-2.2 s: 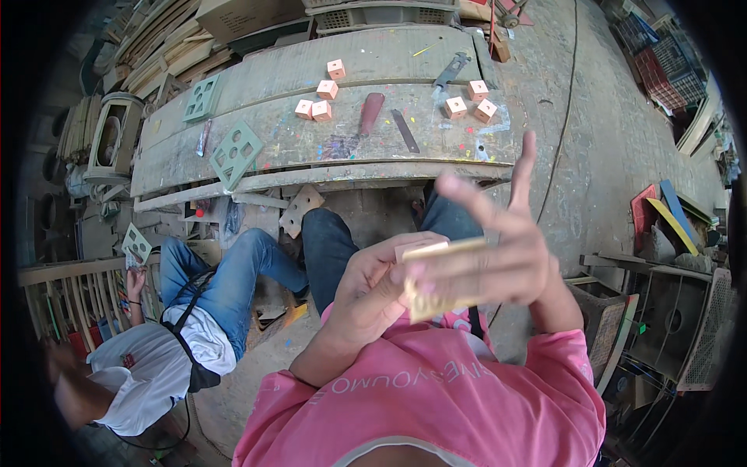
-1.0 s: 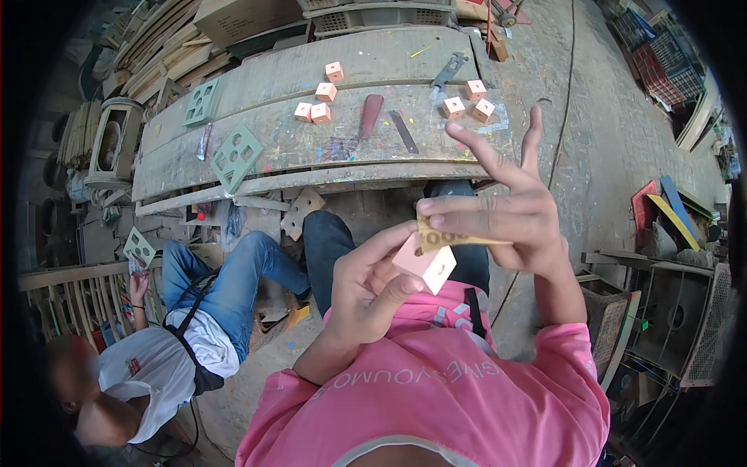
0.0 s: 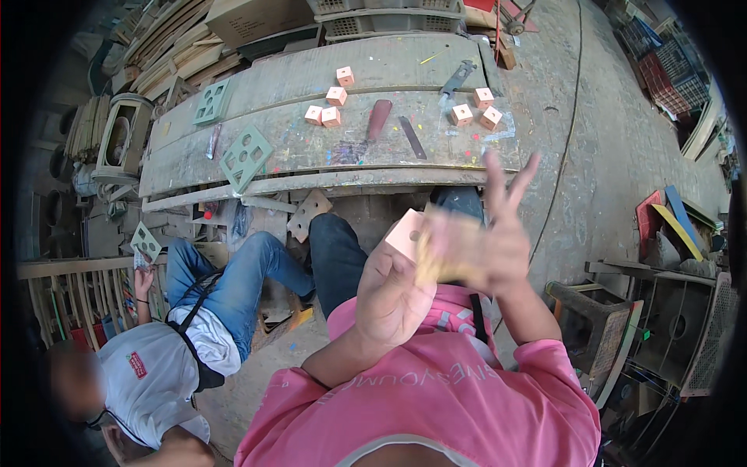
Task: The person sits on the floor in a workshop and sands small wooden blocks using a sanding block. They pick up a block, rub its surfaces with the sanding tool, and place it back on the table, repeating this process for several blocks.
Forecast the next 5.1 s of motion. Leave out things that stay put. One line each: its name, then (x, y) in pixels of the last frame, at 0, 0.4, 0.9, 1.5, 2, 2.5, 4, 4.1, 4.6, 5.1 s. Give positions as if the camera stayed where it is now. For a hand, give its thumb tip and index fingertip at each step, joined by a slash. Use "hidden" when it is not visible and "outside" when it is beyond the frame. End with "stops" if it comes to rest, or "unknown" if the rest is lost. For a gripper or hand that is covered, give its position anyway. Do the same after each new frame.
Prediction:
pink wooden cube with holes: (409, 236) (411, 251) (417, 237) (425, 254) (423, 247) (419, 267) (427, 258) (431, 250) (418, 255) (414, 257)
yellow-backed sandpaper piece: (441, 252) (435, 261) (426, 274) (445, 248) (444, 275) (457, 258) (456, 243) (441, 289) (447, 291) (457, 260)
left hand: (395, 269)/(425, 212) (399, 277)/(396, 220) (402, 272)/(384, 250) (410, 276)/(401, 256) (419, 280)/(404, 255) (410, 296)/(392, 262) (429, 285)/(424, 222) (427, 283)/(422, 219) (409, 286)/(416, 223) (417, 285)/(408, 225)
right hand: (458, 241)/(430, 226) (501, 233)/(494, 214) (436, 271)/(405, 262) (451, 260)/(421, 248) (453, 263)/(424, 251) (455, 277)/(438, 255) (459, 270)/(432, 256) (450, 283)/(427, 262) (446, 281)/(424, 269) (466, 275)/(435, 265)

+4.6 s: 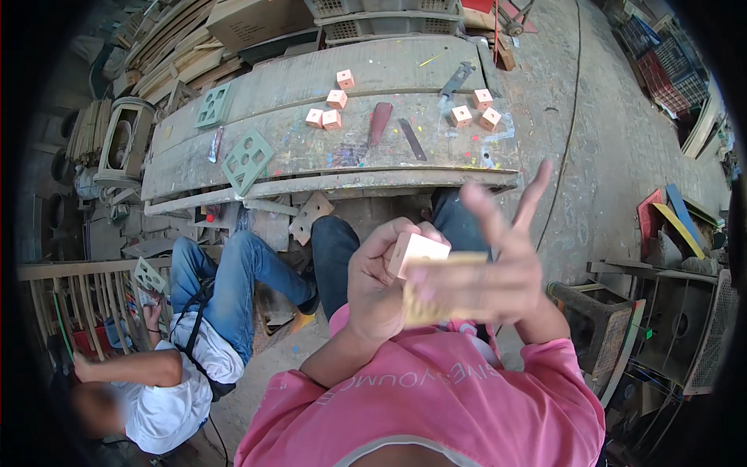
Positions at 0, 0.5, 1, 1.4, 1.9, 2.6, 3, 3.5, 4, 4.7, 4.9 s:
pink wooden cube with holes: (417, 255) (413, 256) (421, 275) (423, 256) (419, 249) (423, 224) (441, 218) (449, 219) (437, 235) (444, 232) (444, 230)
yellow-backed sandpaper piece: (446, 290) (456, 259) (495, 170) (442, 299) (468, 250) (482, 198) (468, 218) (482, 243) (467, 244) (470, 229) (469, 220)
left hand: (409, 285)/(415, 223) (416, 284)/(407, 225) (414, 302)/(413, 223) (416, 287)/(406, 249) (408, 278)/(403, 213) (399, 235)/(410, 199) (411, 220)/(427, 202) (438, 224)/(450, 187) (442, 254)/(436, 208) (445, 245)/(441, 203) (445, 243)/(437, 199)
right hand: (445, 280)/(423, 268) (464, 273)/(434, 264) (490, 175)/(462, 158) (465, 262)/(438, 265) (480, 234)/(446, 225) (485, 202)/(476, 186) (468, 217)/(465, 205) (478, 256)/(481, 235) (465, 252)/(450, 235) (474, 239)/(449, 222) (464, 239)/(446, 223)

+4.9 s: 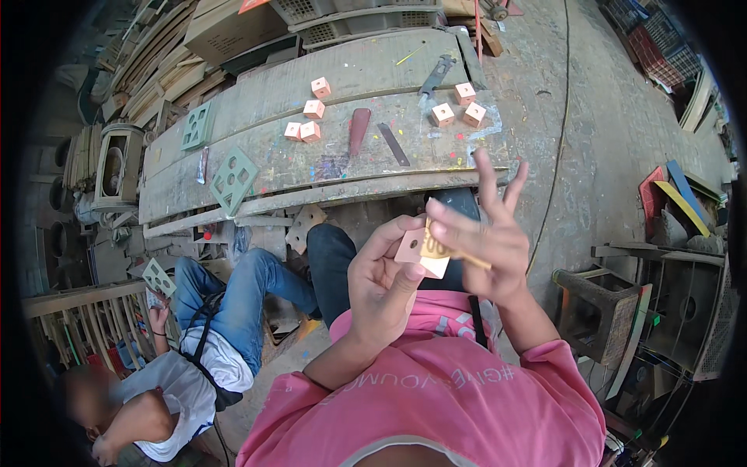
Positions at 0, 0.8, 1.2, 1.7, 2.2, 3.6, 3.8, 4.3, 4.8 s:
pink wooden cube with holes: (420, 252) (433, 260) (428, 263) (385, 271) (327, 262) (315, 250) (306, 267) (345, 289) (350, 302)
yellow-backed sandpaper piece: (446, 241) (498, 216) (499, 207) (470, 206) (436, 167) hidden hidden hidden hidden
thin dark sanding strip: (393, 145) (393, 145) (393, 145) (393, 145) (393, 145) (384, 144) (401, 169) (353, 286) (338, 305)
left hand: (419, 269)/(412, 217) (399, 271)/(437, 210) (400, 281)/(420, 215) (366, 287)/(361, 269) (329, 276)/(318, 252) (319, 267)/(309, 211) (315, 290)/(291, 224) (365, 321)/(333, 257) (360, 340)/(343, 264)
right hand: (442, 261)/(420, 246) (502, 215)/(492, 203) (505, 204)/(495, 202) (470, 201)/(463, 198) (433, 160)/(441, 150) (400, 145)/(401, 141) (410, 143)/(407, 146) (408, 293)/(387, 267) (391, 312)/(367, 287)

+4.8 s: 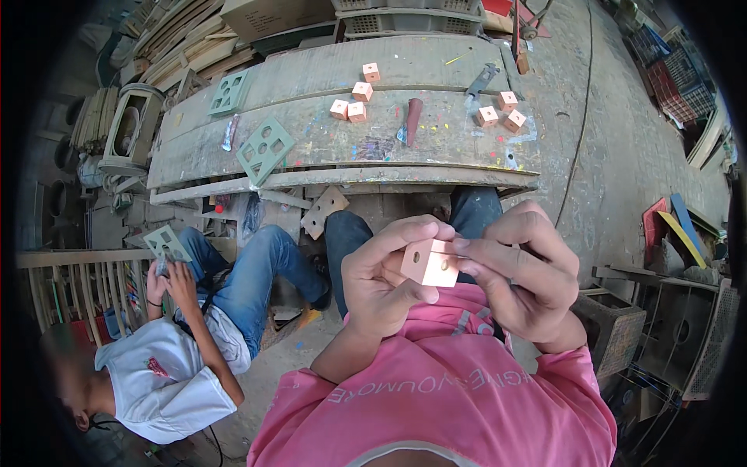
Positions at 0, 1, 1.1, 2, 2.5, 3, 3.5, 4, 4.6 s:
pink wooden cube with holes: (430, 263) (436, 269) (436, 269) (436, 271) (431, 271) (432, 267) (418, 232) (436, 207) (469, 230)
yellow-backed sandpaper piece: hidden hidden hidden hidden hidden hidden hidden (486, 179) (499, 245)
thin dark sanding strip: (449, 251) (452, 255) (452, 254) (448, 297) (448, 259) (441, 295) (450, 105) (448, 111) (448, 111)
left hand: (436, 303)/(425, 225) (448, 311)/(431, 230) (447, 311)/(431, 230) (439, 322)/(432, 238) (439, 318)/(429, 235) (434, 314)/(425, 230) (409, 247)/(404, 215) (436, 213)/(427, 182) (475, 247)/(476, 211)
right hand: (470, 274)/(463, 242) (477, 285)/(467, 247) (478, 282)/(469, 245) (466, 306)/(470, 282) (467, 280)/(473, 255) (462, 292)/(469, 270) (453, 110)/(457, 100) (487, 176)/(484, 151) (522, 252)/(519, 259)

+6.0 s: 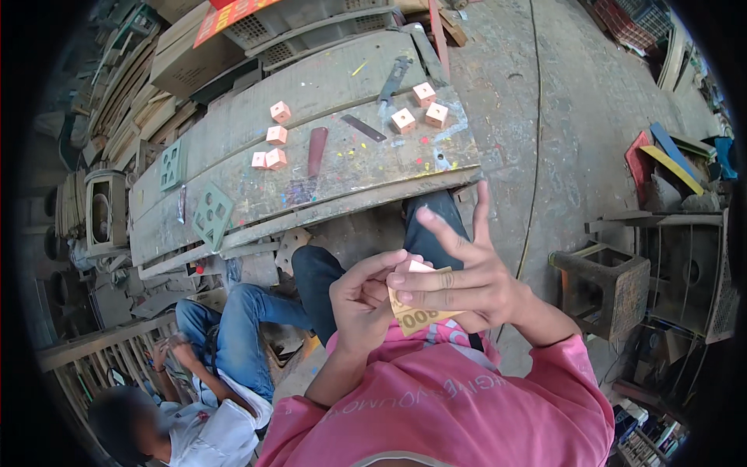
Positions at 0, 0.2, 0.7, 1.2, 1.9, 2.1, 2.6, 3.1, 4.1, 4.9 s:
pink wooden cube with holes: (414, 271) (424, 269) (401, 95) stops
pink wooden cube with holes: (437, 114) (437, 114) (437, 114) (437, 114) (466, 156) (473, 183) (503, 244) (507, 264) (476, 233) (489, 242)
yellow-backed sandpaper piece: (423, 302) (490, 190) (446, 222) (444, 221) (485, 196) (486, 221) (496, 308) (534, 277) (588, 217) (553, 257)
left hand: (410, 295)/(399, 251) (421, 282)/(405, 231) (402, 107)/(393, 95) (421, 129)/(412, 103) (470, 178)/(450, 148) (468, 204)/(457, 163) (497, 262)/(488, 220) (514, 283)/(498, 240) (427, 246)/(455, 183) (472, 274)/(467, 187)
right hand: (442, 284)/(406, 287) (484, 204)/(467, 184) (448, 223)/(443, 214) (448, 221)/(444, 214) (492, 211)/(485, 178) (485, 248)/(472, 210) (495, 321)/(494, 294) (515, 307)/(509, 285) (584, 215)/(578, 195) (559, 256)/(558, 238)

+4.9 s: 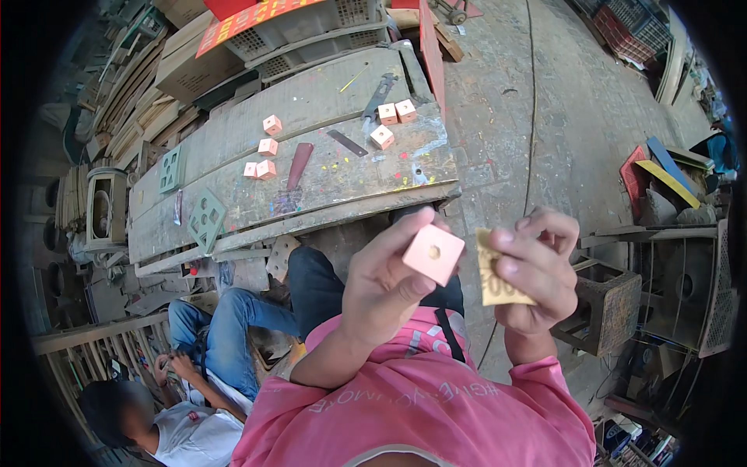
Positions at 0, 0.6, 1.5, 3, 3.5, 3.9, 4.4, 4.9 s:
pink wooden cube with holes: (433, 253) (446, 278) (451, 291) (440, 277) (431, 263) (435, 256) (427, 256) (419, 174)
yellow-backed sandpaper piece: (502, 270) (481, 304) (505, 310) (472, 314) (475, 304) (570, 263) (551, 255) (529, 230)
left hand: (418, 283)/(420, 202) (443, 292)/(446, 239) (442, 285)/(466, 269) (412, 245)/(445, 261) (427, 279)/(419, 240) (401, 256)/(423, 223) (377, 227)/(426, 234) (418, 180)/(404, 151)
right hand: (513, 270)/(504, 251) (467, 321)/(456, 295) (494, 323)/(484, 299) (464, 322)/(457, 304) (466, 304)/(464, 293) (564, 266)/(560, 246) (539, 254)/(530, 239) (523, 228)/(514, 220)

